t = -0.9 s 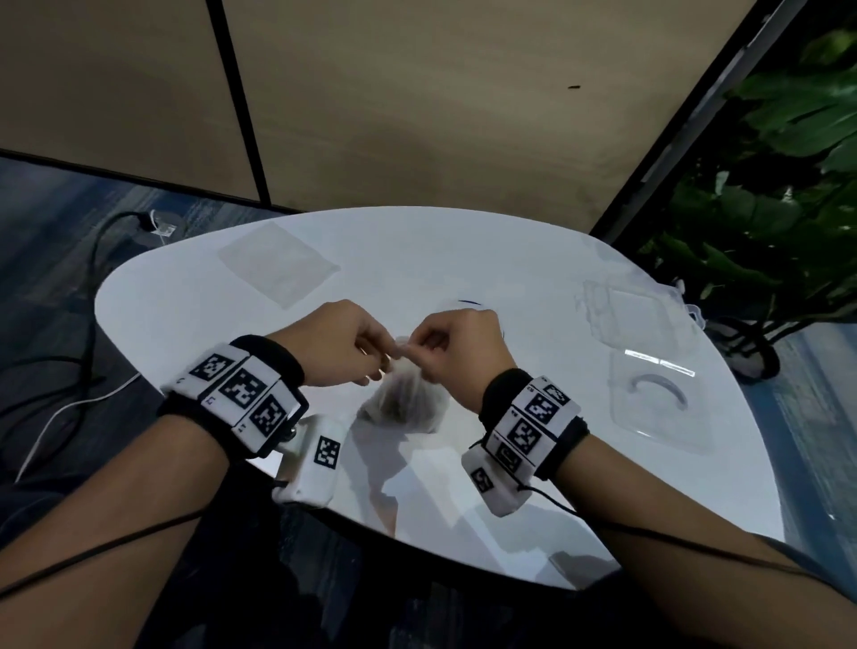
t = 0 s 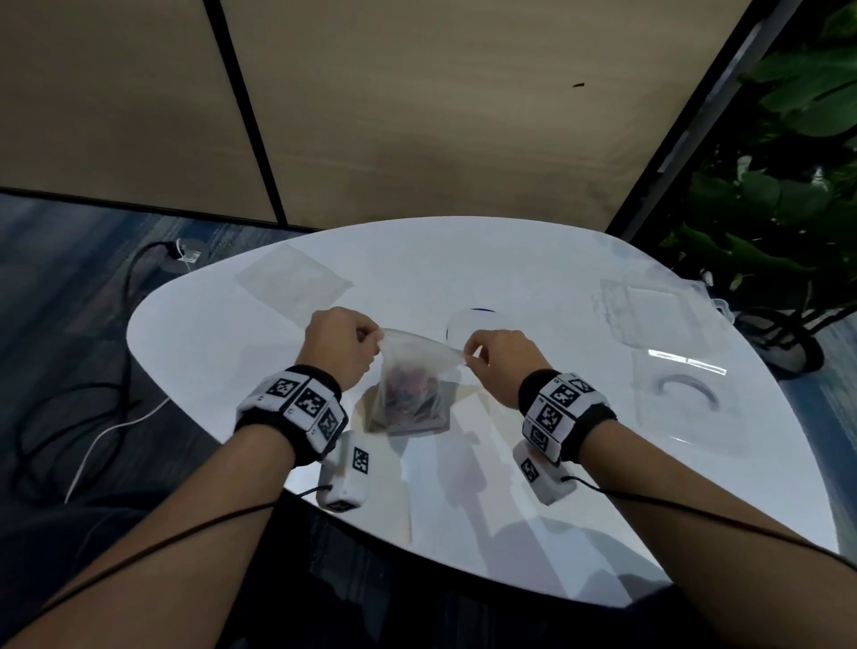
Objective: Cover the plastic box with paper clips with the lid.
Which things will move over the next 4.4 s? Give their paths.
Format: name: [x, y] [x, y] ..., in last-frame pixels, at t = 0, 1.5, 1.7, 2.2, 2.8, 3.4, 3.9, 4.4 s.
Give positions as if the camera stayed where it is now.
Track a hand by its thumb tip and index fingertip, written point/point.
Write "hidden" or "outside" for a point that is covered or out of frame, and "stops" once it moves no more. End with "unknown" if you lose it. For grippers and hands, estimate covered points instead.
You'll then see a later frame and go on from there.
clear plastic box: [652, 314] [564, 388] [564, 379] [555, 378] [533, 383] [532, 379] [533, 409] [534, 420]
clear plastic lid with handle: [687, 400] hidden [710, 412] [692, 402] [567, 347] [542, 367] [539, 400] [544, 411]
zip bag of colored paper clips: [415, 385] [404, 360] stops
left hand: [375, 332]/[379, 342] [517, 331]/[550, 326] [533, 367]/[555, 378] [535, 352]/[547, 345] [470, 323]/[475, 311] [493, 365]/[485, 335] [488, 404]/[469, 381] [484, 415]/[470, 390]
right hand: [466, 358]/[465, 357] [627, 372]/[602, 376] [664, 407]/[705, 371] [689, 398]/[741, 399] [587, 353]/[585, 349] [586, 385]/[590, 371] [584, 410]/[588, 393] [591, 405]/[590, 407]

